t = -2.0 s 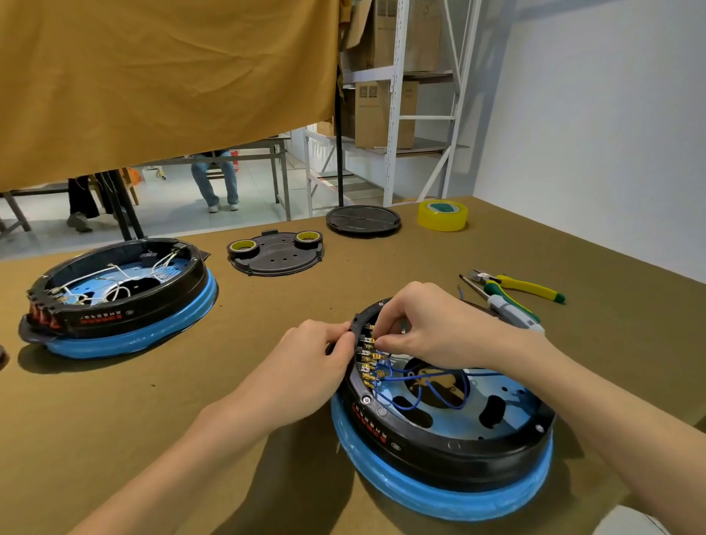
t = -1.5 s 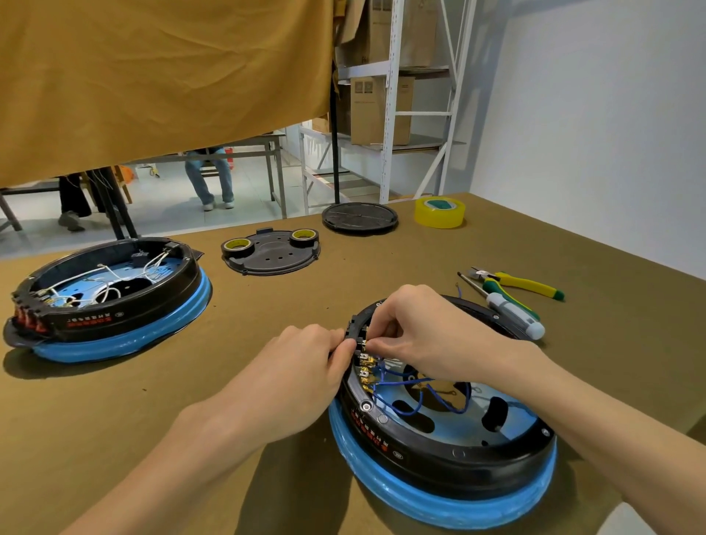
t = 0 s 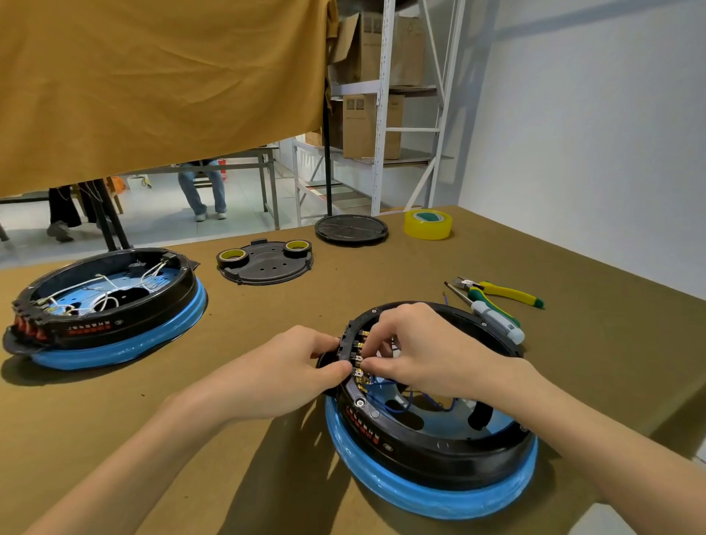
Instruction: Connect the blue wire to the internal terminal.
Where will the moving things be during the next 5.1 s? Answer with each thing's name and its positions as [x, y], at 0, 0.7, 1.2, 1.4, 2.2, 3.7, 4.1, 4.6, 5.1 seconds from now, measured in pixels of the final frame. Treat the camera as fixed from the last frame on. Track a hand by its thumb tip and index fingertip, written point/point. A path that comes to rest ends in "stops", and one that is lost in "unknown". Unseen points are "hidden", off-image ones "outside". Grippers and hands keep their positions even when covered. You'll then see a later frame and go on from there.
left hand: [354, 359]/[365, 363] [353, 359]/[352, 342] [357, 358]/[362, 358] [356, 361]/[359, 368] [356, 359]/[353, 382] [368, 364]/[359, 382] [371, 367]/[354, 388] [366, 364]/[349, 388] [368, 363]/[348, 394]
right hand: [358, 357]/[361, 362] [365, 355]/[367, 361] [355, 353]/[358, 363] [356, 352]/[357, 361] [355, 352]/[358, 362] [365, 371]/[368, 373] [373, 367]/[371, 371] [370, 362]/[380, 373] [363, 361]/[373, 372]

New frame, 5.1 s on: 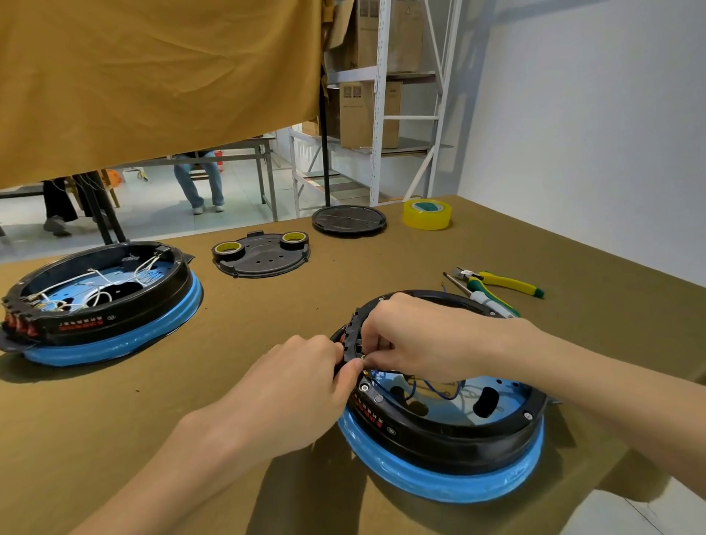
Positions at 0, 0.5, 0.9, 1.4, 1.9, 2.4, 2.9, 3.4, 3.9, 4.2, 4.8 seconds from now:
round black and blue housing with blue wiring: [440, 397] [446, 397] [423, 404] [420, 405] [419, 404] [410, 401] [386, 381] [382, 378] [388, 379] [388, 379] [377, 388]
short blue wire with brass terminals: hidden hidden hidden hidden hidden hidden [440, 299] [441, 282] [415, 288] [408, 294] [401, 324]
left hand: [365, 355]/[344, 387] [394, 349]/[369, 315] [366, 346]/[365, 325] [384, 334]/[364, 316] [378, 330]/[364, 325] [370, 319]/[355, 312] [359, 315]/[374, 307] [353, 314]/[367, 303] [388, 267]/[397, 245] [394, 265]/[404, 262] [425, 330]/[432, 325]
right hand: [360, 354]/[370, 364] [395, 311]/[386, 304] [379, 288]/[372, 285] [377, 286]/[382, 309] [379, 333]/[384, 331] [399, 323]/[400, 330] [451, 288]/[446, 293] [430, 277]/[429, 280] [410, 268]/[397, 271] [418, 267]/[402, 268] [419, 287]/[418, 314]

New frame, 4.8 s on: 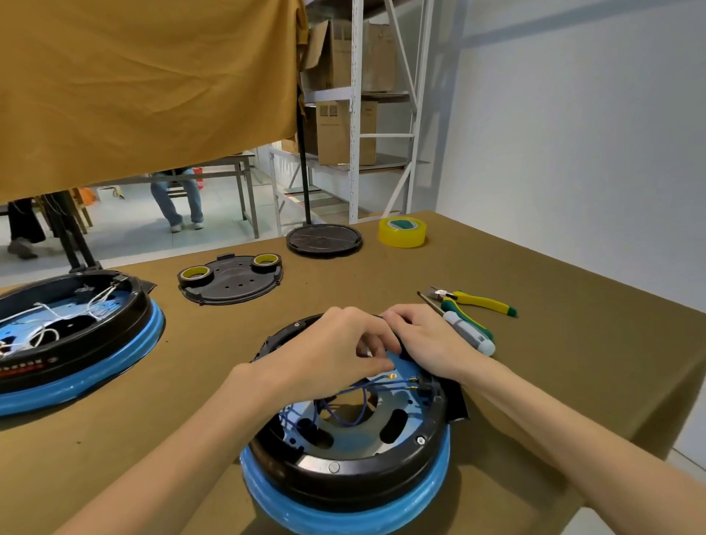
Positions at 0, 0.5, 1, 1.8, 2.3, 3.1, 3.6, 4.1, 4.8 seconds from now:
round black and blue housing with blue wiring: [346, 424] [342, 421] [339, 422] [338, 422] [339, 423] [337, 421] [331, 424] [346, 411] [318, 390]
short blue wire with brass terminals: [367, 356] [377, 348] [389, 351] [388, 363] [393, 361] [390, 357] [410, 365] [347, 364] [347, 364]
left hand: [393, 361]/[400, 355] [388, 360]/[398, 354] [392, 364]/[399, 356] [397, 363]/[398, 370] [397, 362]/[396, 373] [403, 363]/[400, 367] [403, 361]/[404, 365] [298, 353]/[312, 351] [254, 397]/[274, 370]
right hand: [389, 313]/[388, 342] [370, 309]/[369, 334] [370, 304]/[367, 331] [374, 305]/[367, 332] [378, 303]/[363, 323] [395, 305]/[375, 317] [402, 309]/[380, 311] [390, 316]/[402, 299] [387, 342]/[387, 316]

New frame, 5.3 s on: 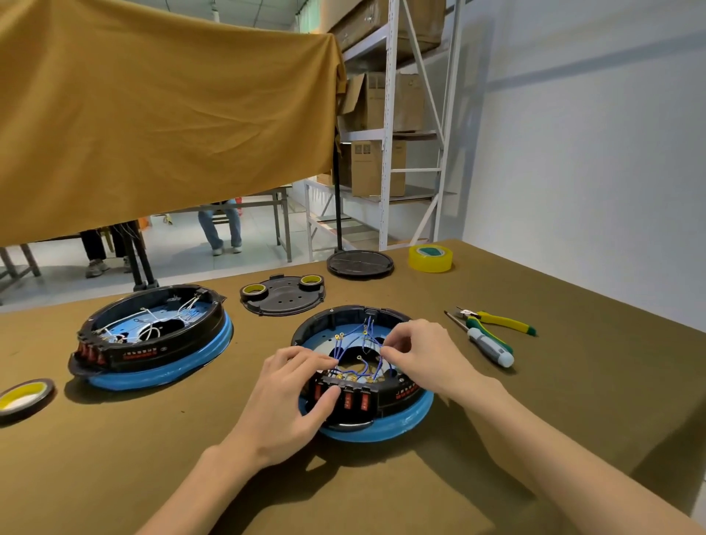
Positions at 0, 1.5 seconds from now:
left hand: [335, 386]/[338, 361] [346, 341]/[357, 334]
right hand: [379, 344]/[381, 348] [379, 324]/[387, 354]

